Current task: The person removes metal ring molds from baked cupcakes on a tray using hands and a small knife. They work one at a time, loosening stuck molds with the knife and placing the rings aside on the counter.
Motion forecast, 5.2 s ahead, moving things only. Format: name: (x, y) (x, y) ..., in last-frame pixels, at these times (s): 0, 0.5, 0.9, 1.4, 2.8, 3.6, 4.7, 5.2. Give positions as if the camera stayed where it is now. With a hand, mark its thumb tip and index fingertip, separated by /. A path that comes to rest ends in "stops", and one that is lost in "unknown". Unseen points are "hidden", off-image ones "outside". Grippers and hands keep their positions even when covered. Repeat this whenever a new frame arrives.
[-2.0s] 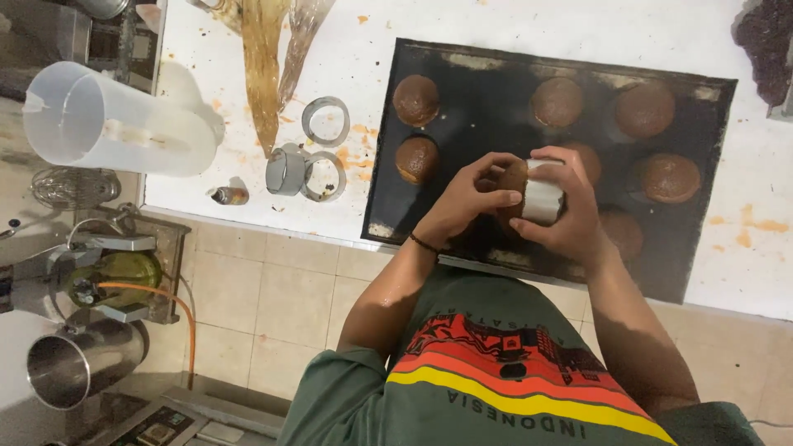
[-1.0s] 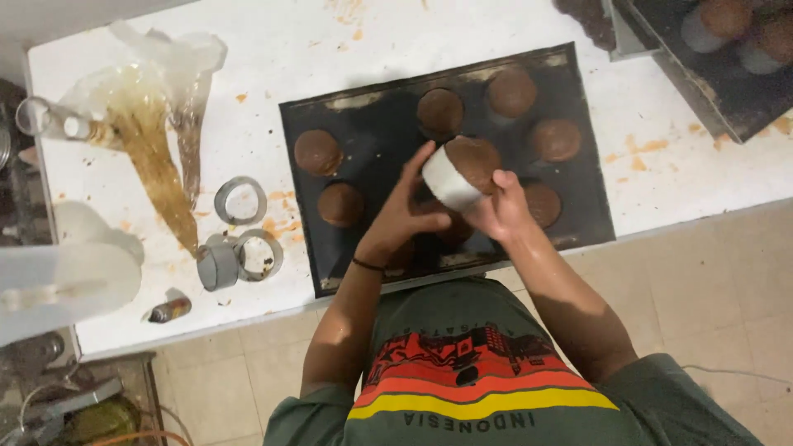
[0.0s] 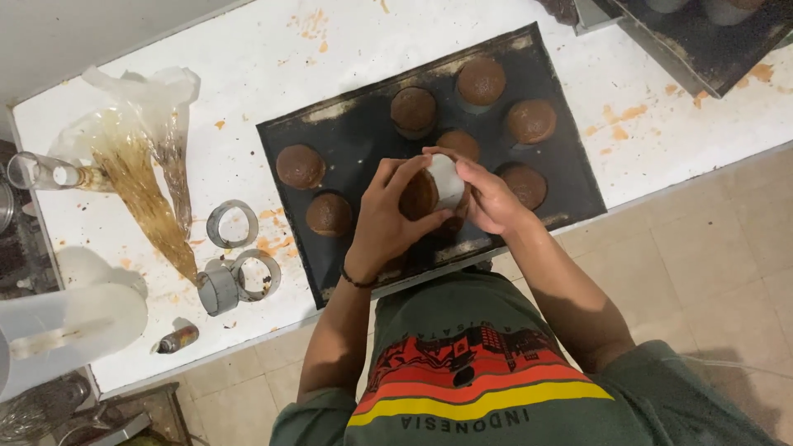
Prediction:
metal ring mold: (440, 185) (445, 192) (452, 184) (454, 183) (452, 193) (445, 205) (437, 184) (442, 199)
brown cupcake: (423, 192) (431, 196) (436, 191) (438, 188) (434, 198) (429, 212) (420, 190) (430, 211)
left hand: (448, 213)/(430, 156) (467, 223)/(432, 147) (464, 217)/(439, 155) (470, 231)/(453, 148) (461, 215)/(444, 154) (407, 187)/(411, 182) (402, 164)/(408, 151) (427, 182)/(429, 178)
right hand: (457, 160)/(428, 152) (466, 172)/(439, 155) (467, 183)/(442, 149) (472, 175)/(443, 148) (465, 165)/(437, 162) (443, 175)/(429, 186) (459, 186)/(432, 157) (454, 180)/(422, 173)

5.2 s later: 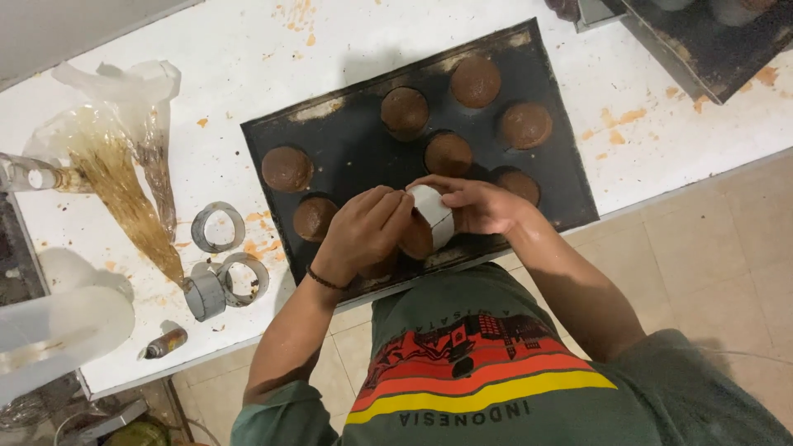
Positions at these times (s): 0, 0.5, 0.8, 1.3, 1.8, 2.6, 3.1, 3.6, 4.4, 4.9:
metal ring mold: (429, 218) (422, 215) (425, 197) (430, 195) (455, 198) (452, 191) (433, 196) (403, 200) (435, 214) (426, 238)
brown cupcake: (416, 230) (408, 230) (410, 205) (410, 199) (438, 205) (430, 191) (413, 191) (381, 197) (421, 216) (413, 241)
left hand: (412, 205)/(414, 200) (401, 194)/(395, 193) (394, 195)/(394, 164) (436, 209)/(412, 157) (461, 247)/(432, 158) (449, 229)/(441, 231) (413, 229)/(409, 234) (378, 238)/(377, 252) (409, 271)/(399, 245) (388, 223)/(389, 209)
right hand: (442, 196)/(410, 186) (440, 188)/(409, 185) (445, 169)/(418, 164) (438, 191)/(423, 152) (470, 156)/(428, 161) (477, 155)/(443, 152) (459, 170)/(431, 154) (431, 179)/(410, 157) (449, 190)/(419, 167) (448, 211)/(415, 193)

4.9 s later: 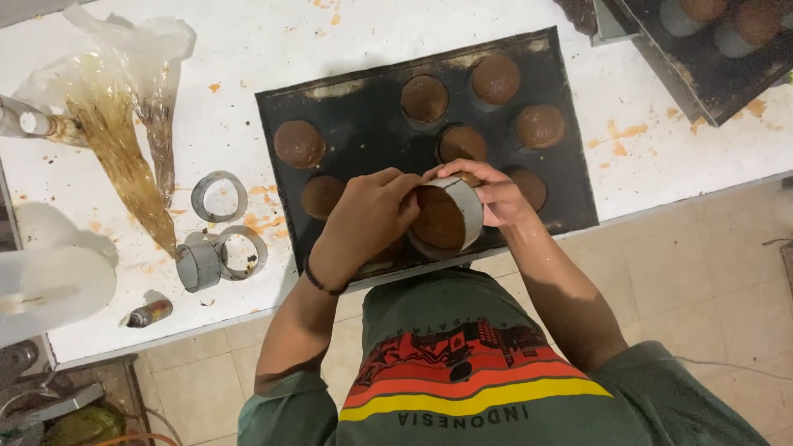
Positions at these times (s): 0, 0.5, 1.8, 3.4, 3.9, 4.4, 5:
metal ring mold: (452, 217) (453, 219) (446, 202) outside outside outside (730, 238)
brown cupcake: (439, 219) (440, 220) (436, 212) outside outside outside (720, 237)
green-handled knife: hidden outside outside (778, 84) outside outside outside
left hand: (418, 197)/(420, 184) (423, 190)/(421, 194) (404, 179)/(396, 201) (739, 132)/(742, 113) outside (712, 211)/(750, 194) (664, 230)/(758, 205)
right hand: (476, 193)/(444, 173) (477, 199)/(444, 177) (472, 195)/(438, 163) outside outside outside outside/(779, 180)

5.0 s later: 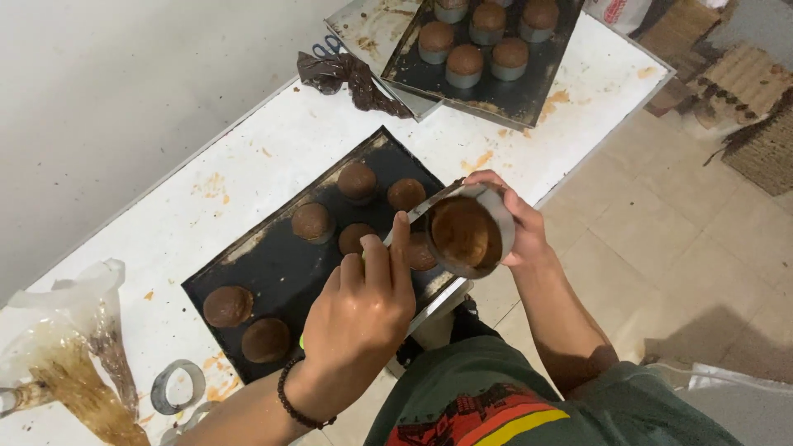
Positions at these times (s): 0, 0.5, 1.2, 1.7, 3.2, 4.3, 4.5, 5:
metal ring mold: (471, 229) (501, 194) (498, 179) (487, 194) (485, 202) (466, 221) (467, 224) (483, 189)
brown cupcake: (465, 232) (490, 202) (481, 189) (471, 204) (477, 215) (463, 233) (461, 236) (481, 201)
green-handled knife: (387, 240) (452, 180) (484, 143) (465, 149) (424, 167) (413, 171) (441, 167) (472, 160)
left hand: (380, 259)/(407, 222) (436, 205)/(457, 167) (465, 157)/(450, 159) (446, 170)/(428, 200) (432, 164)/(411, 198) (421, 204)/(412, 201) (434, 194)/(430, 191) (459, 176)/(457, 167)
right hand: (510, 190)/(471, 182) (540, 146)/(504, 144) (528, 140)/(497, 136) (511, 158)/(481, 151) (492, 159)/(458, 169) (468, 184)/(438, 187) (470, 193)/(443, 201) (488, 159)/(458, 164)

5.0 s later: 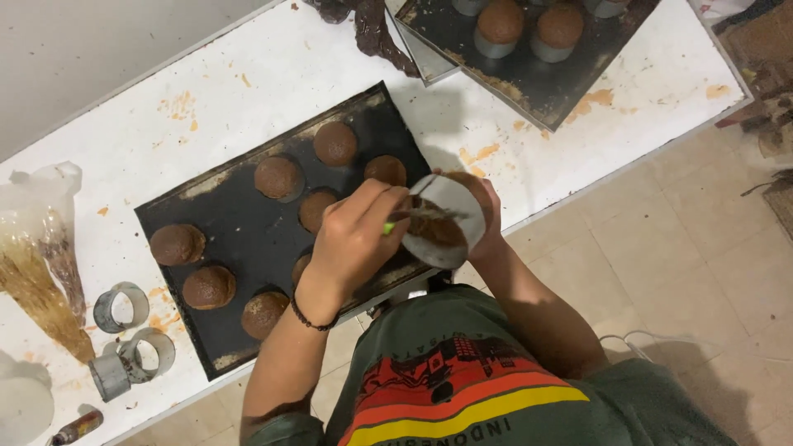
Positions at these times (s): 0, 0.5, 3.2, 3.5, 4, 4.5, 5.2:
metal ring mold: (441, 221) (221, 305) (116, 309) stops
brown cupcake: (461, 204) (467, 147) (219, 226) stops
green-handled knife: (406, 216) (142, 356) (51, 379) (142, 364) (201, 393) (154, 445) (105, 437)
brown cupcake: (177, 244) (177, 244) (177, 244) (177, 244) (177, 244) (177, 244) (151, 218)
brown cupcake: (264, 316) (264, 316) (264, 316) (264, 316) (258, 318) (199, 345) (184, 351)
left hand: (410, 206)/(409, 197) (183, 328)/(188, 321) (85, 385)/(37, 377) (161, 375)/(121, 363) (222, 397)/(186, 399) (173, 445)/outside (124, 440)/(91, 437)
right hand: (473, 171)/(436, 167) (479, 151)/(476, 118) unknown

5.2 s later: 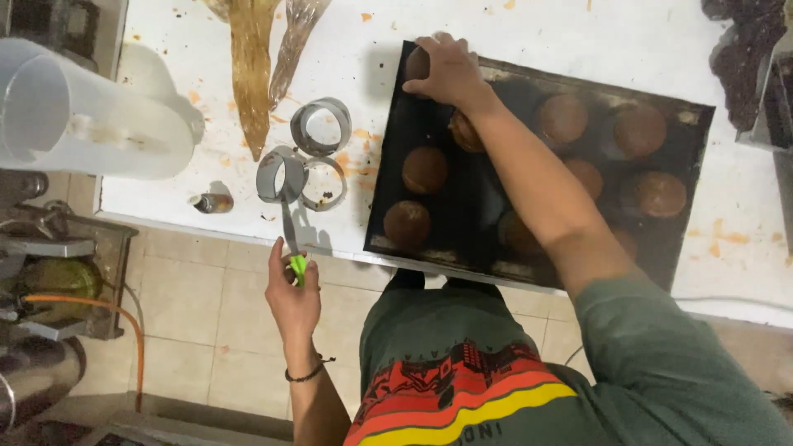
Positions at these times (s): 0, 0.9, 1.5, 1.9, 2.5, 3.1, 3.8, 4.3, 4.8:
brown cupcake: (466, 130) (466, 130) (472, 121) (456, 194) (400, 224) stops
green-handled knife: (294, 248) (290, 232) (309, 221) (308, 222) (351, 212) (473, 212) (724, 122) (730, 159) (726, 164)
brown cupcake: (406, 223) (400, 226) (406, 173) stops
brown cupcake: (563, 116) (563, 116) (563, 116) (563, 116) (568, 118) (594, 98) (620, 185) (630, 206) (632, 214)
metal ring mold: (555, 134) (555, 134) (555, 134) (555, 134) (552, 126) (568, 103) (638, 186) (642, 203) (641, 214)
left hand: (310, 264)/(280, 239) (303, 247)/(275, 221) (322, 239)/(301, 209) (322, 237)/(299, 206) (361, 232)/(342, 198) (475, 234)/(470, 210) (714, 241)/(738, 151) (703, 254)/(763, 183) (698, 259)/(738, 187)
right hand: (408, 89)/(421, 42) (410, 249)/(387, 190) (454, 152)/(468, 84) (459, 225)/(444, 171) (522, 157)/(558, 102) (590, 112)/(602, 74) (742, 199)/(671, 161) (762, 192)/(668, 169) (763, 186)/(667, 174)

